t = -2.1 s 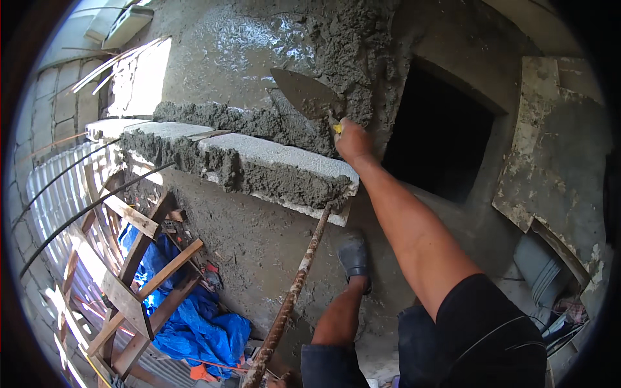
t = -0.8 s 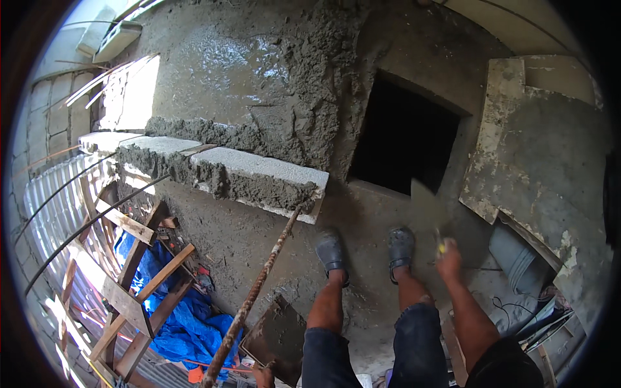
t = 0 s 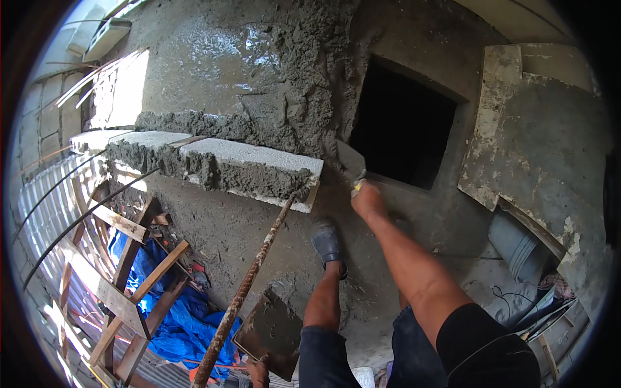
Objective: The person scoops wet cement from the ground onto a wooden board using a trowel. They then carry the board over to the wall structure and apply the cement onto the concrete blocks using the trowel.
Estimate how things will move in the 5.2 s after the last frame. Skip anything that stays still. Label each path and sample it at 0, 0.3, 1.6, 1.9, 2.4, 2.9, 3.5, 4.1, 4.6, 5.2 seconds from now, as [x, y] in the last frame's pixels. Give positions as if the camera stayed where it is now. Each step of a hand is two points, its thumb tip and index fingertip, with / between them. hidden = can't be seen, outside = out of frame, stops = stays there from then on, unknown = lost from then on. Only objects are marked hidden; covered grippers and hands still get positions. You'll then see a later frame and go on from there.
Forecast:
metal trowel with yellow handle: [353, 164] [338, 165] [424, 187] [488, 297] outside outside [321, 311] [323, 334] [348, 351] [306, 319]
square wooden board: [271, 333] [274, 335] [284, 374] outside outside outside [341, 364] [348, 355] [351, 354] [351, 351]
left hand: [262, 356]/[259, 350] [271, 358]/[263, 358] outside outside outside outside [350, 376]/[349, 372] [358, 364]/[358, 360] [361, 363]/[361, 359] [360, 359]/[360, 356]
right hand: [358, 191]/[362, 186] [353, 199]/[357, 190] [446, 246]/[447, 218] [499, 322]/[503, 309] outside outside [331, 318]/[334, 310] [324, 339]/[327, 331] [357, 355]/[354, 353] [308, 323]/[308, 315]

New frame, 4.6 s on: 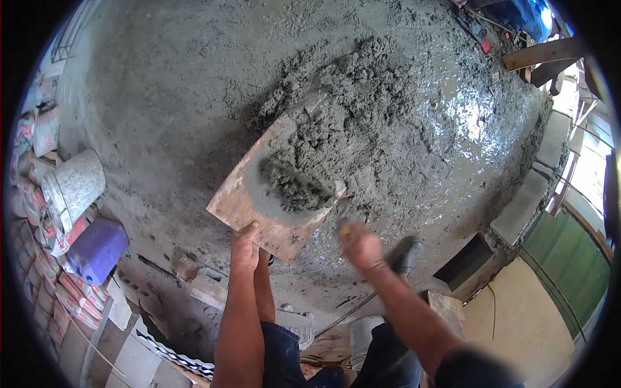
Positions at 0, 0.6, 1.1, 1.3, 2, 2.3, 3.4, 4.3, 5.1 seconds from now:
metal trowel with yellow handle: [325, 197] [400, 112] [365, 136] [342, 175] [367, 201] [366, 213] hidden hidden hidden
square wooden board: [277, 190] [274, 182] [284, 182] [287, 182] [292, 178] [287, 181] hidden hidden hidden
left hand: [259, 224]/[254, 214] [263, 214]/[258, 207] [264, 213]/[261, 207] [248, 207]/[252, 204] [236, 190]/[248, 187] [207, 176]/[225, 180] unknown
right hand: [343, 233]/[345, 224] [412, 126]/[418, 130] [384, 153]/[391, 151] [348, 208]/[355, 195] [328, 208]/[326, 206] [323, 214]/[322, 212] unknown

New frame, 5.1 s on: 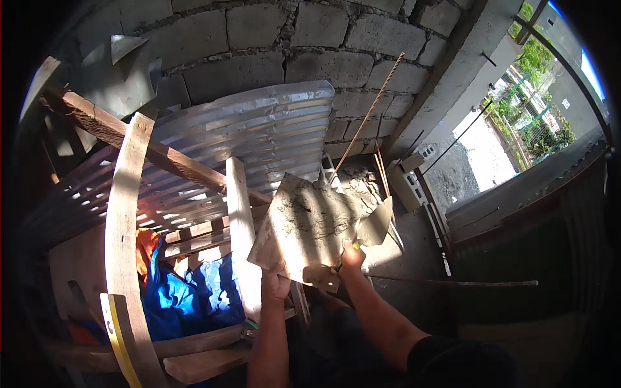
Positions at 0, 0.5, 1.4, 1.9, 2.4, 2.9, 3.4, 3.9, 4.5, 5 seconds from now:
metal trowel with yellow handle: [374, 226] [359, 203] [377, 199] [354, 202] [346, 207] [354, 193] [341, 193] [347, 182] [347, 184] [350, 192]
square wooden board: [309, 232] [311, 196] [331, 191] [321, 181] [320, 185] [321, 179] [327, 168] [332, 162] stops
left hand: [283, 263]/[274, 246] [293, 211]/[290, 204] [320, 185]/[319, 184] [305, 176]/[305, 172] [311, 171]/[309, 167] [309, 171]/[309, 169] [325, 167]/[322, 158] [330, 157]/[331, 151] [328, 156]/[328, 150] [326, 162]/[326, 157]
right hand: [345, 240]/[345, 243] [339, 209]/[338, 211] [361, 204]/[360, 205] [337, 201]/[336, 204] [332, 205]/[330, 208] [348, 199]/[347, 207] [336, 205]/[332, 203] [347, 188]/[349, 193] [349, 193]/[350, 199] [352, 201]/[357, 206]

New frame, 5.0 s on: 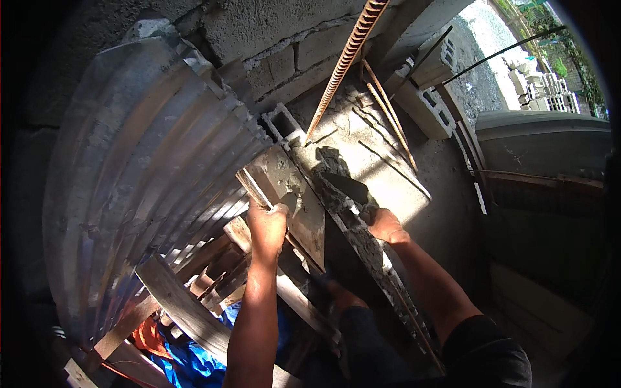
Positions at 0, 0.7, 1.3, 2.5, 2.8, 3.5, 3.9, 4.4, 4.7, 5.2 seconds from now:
metal trowel with yellow handle: [351, 191] [333, 151] [347, 190] [347, 202] [344, 193] [335, 167] [331, 193] [339, 181] [321, 155] [335, 163]
square wooden board: [286, 202] [291, 177] [261, 264] [203, 302] [203, 298] [199, 302] [202, 301] [199, 302] [202, 299] [202, 298]
left hand: [280, 205]/[276, 185] [287, 164]/[279, 156] [243, 299]/[233, 284] [187, 334]/[175, 324] [178, 322]/[169, 312] stops
right hand: [359, 221]/[370, 214] [336, 168]/[344, 171] [370, 208]/[374, 208] [346, 221]/[341, 233] [341, 212]/[335, 219] [327, 173]/[335, 162] [345, 217]/[354, 215] [346, 202]/[351, 197] [331, 181]/[339, 183] [343, 176]/[341, 180]

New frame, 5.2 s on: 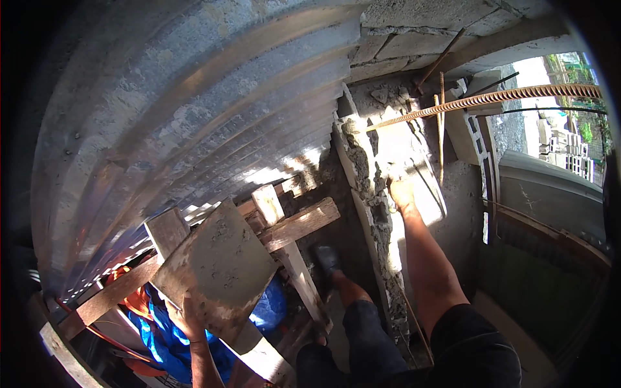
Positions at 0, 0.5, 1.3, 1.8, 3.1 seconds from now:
metal trowel with yellow handle: [387, 155] [402, 161] hidden hidden hidden
square wooden board: [216, 271] [218, 276] [229, 311] [220, 320] [221, 303]
left hand: [185, 296]/[173, 285] [185, 298]/[169, 283] [205, 328]/[200, 323] [206, 340]/[199, 335] [206, 331]/[200, 329]
right hand: [392, 170]/[388, 174] [410, 183]/[403, 185] unknown

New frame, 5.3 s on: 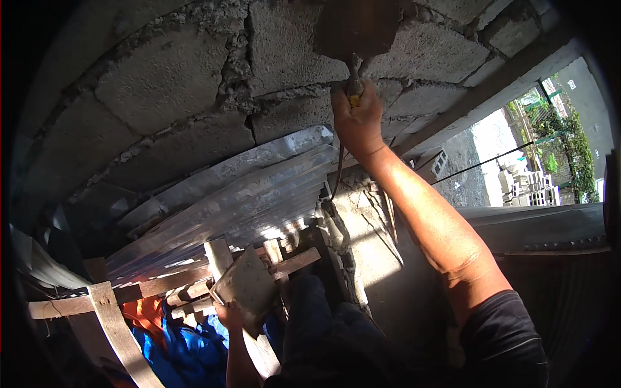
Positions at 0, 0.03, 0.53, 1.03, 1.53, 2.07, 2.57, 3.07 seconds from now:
metal trowel with yellow handle: [355, 34] [350, 30] [350, 17] [500, 111] [439, 218] [411, 246] [394, 233] [373, 231]
square wooden board: [245, 289] [246, 289] [245, 288] [252, 283] [254, 284] [278, 260] [346, 248] [346, 248]
left hand: [231, 300]/[220, 302] [232, 300]/[221, 302] [230, 296]/[218, 296] [224, 291]/[223, 291] [243, 285]/[235, 282] [262, 242]/[236, 232] [485, 107]/[472, 120] [474, 102]/[461, 116]
right hand: [335, 90]/[344, 88] [331, 89]/[341, 87] [344, 80]/[356, 74] [474, 147]/[479, 147] [429, 243]/[431, 245] [395, 258]/[397, 258] [388, 242]/[392, 245] [367, 242]/[369, 248]

